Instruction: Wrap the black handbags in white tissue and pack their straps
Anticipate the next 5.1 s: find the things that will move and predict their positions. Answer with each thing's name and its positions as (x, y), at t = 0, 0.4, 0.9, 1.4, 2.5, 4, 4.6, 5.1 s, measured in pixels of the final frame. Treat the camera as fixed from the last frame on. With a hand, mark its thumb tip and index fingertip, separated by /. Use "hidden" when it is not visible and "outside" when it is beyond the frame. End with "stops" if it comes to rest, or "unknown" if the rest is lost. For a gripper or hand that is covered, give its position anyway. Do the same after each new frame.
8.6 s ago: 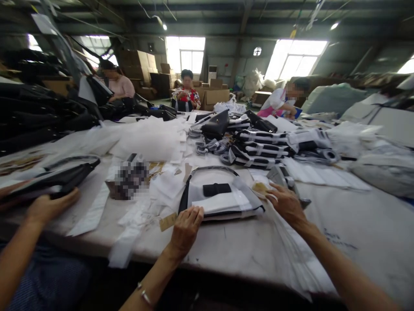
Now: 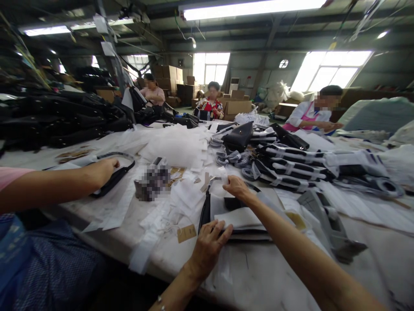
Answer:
long white tissue strip: (219, 197) (217, 197) (218, 197) (216, 197) (217, 199) (219, 200) (221, 201) (222, 214)
right hand: (224, 188)/(225, 186) (217, 197)/(217, 191) (223, 197)/(221, 195) (213, 195)/(213, 191) (216, 194)/(213, 188) (218, 190)/(220, 189) (224, 198)/(228, 196) (225, 220)/(223, 224)

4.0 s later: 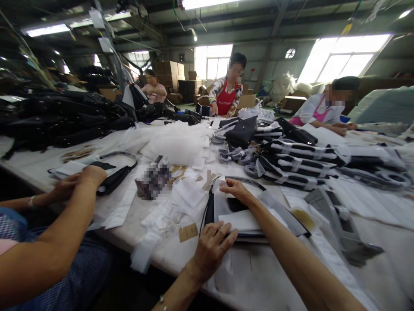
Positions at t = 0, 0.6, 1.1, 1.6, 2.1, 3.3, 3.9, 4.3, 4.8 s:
black handbag with tissue covering: (246, 215) (246, 215) (248, 213) (248, 214) (248, 212) (216, 185) (238, 201) (244, 212) (243, 212)
long white tissue strip: (221, 199) (223, 200) (224, 214) (224, 222) (223, 219) (222, 219) (222, 230) (228, 238) (229, 253)
left hand: (229, 240)/(238, 231) (228, 239)/(234, 229) (227, 238)/(234, 230) (223, 235)/(230, 223) (220, 231)/(228, 218) (202, 216)/(193, 212) (210, 226)/(202, 208) (215, 233)/(219, 219) (220, 236)/(228, 231)
right hand: (220, 189)/(222, 187) (226, 197)/(230, 195) (228, 219)/(226, 224) (233, 237)/(223, 230) (245, 265)/(240, 270) (222, 197)/(222, 199) (226, 231)/(234, 232) (231, 249)/(239, 249) (227, 264)/(235, 267)

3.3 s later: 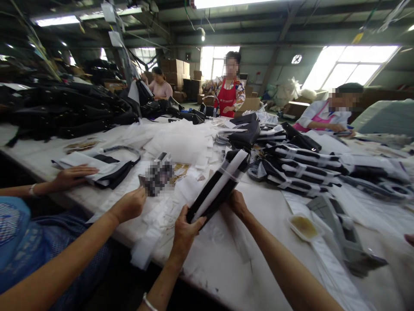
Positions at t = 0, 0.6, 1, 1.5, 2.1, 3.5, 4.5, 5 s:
black handbag with tissue covering: (219, 186) (241, 203) (247, 214) stops
long white tissue strip: (223, 220) (223, 232) (230, 240) (231, 255) (226, 260) (225, 223) (225, 230) (223, 238)
left hand: (204, 215)/(196, 211) (211, 226)/(205, 207) (217, 234)/(222, 220) (222, 237)/(230, 233) (222, 237)/(230, 234) (220, 234)/(226, 232) (222, 233)/(225, 232) (223, 239)/(229, 241)
right hand: (224, 198)/(224, 200) (228, 232)/(236, 233) (233, 251)/(241, 251) (229, 266)/(236, 269) (227, 300)/(236, 304) (230, 232)/(226, 231) (228, 240)/(228, 241) (233, 306)/(224, 282)

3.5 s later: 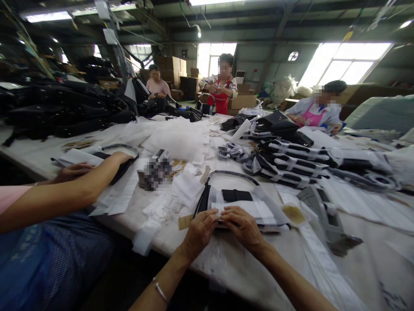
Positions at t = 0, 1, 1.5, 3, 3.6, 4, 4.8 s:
long white tissue strip: (219, 212) (219, 218) (218, 225) (221, 240) (217, 211) (219, 208) (220, 208)
left hand: (215, 222)/(220, 220) (216, 220)/(220, 220) (218, 226)/(223, 227) (221, 226)/(225, 227) (218, 219)/(221, 222) (218, 217)/(218, 224) (218, 210)/(217, 218)
right hand: (224, 220)/(220, 219) (222, 226)/(223, 227) (226, 280)/(218, 261) (226, 274)/(225, 282) (218, 211)/(222, 212) (219, 216)/(229, 217) (222, 207)/(225, 211)

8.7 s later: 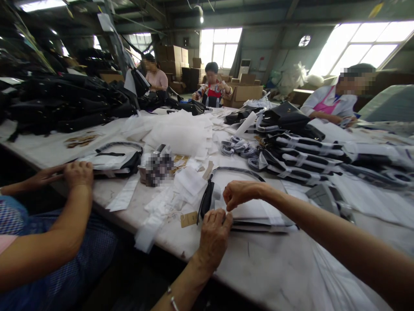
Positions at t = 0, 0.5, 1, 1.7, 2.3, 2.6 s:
black handbag with tissue covering: (243, 206) (242, 205) (245, 205) (245, 202) (254, 249) (253, 255)
long white tissue strip: (219, 201) (219, 203) (222, 201) (221, 200) (224, 244) (222, 246)
left hand: (228, 221)/(232, 213) (228, 219)/(232, 213) (228, 221)/(233, 213) (230, 227)/(233, 213) (238, 294)/(238, 271) (234, 283)/(235, 274)
right hand: (230, 211)/(231, 209) (224, 208)/(225, 202) (223, 194)/(225, 191) (262, 192)/(263, 187) (280, 231)/(282, 229) (226, 232)/(220, 213)

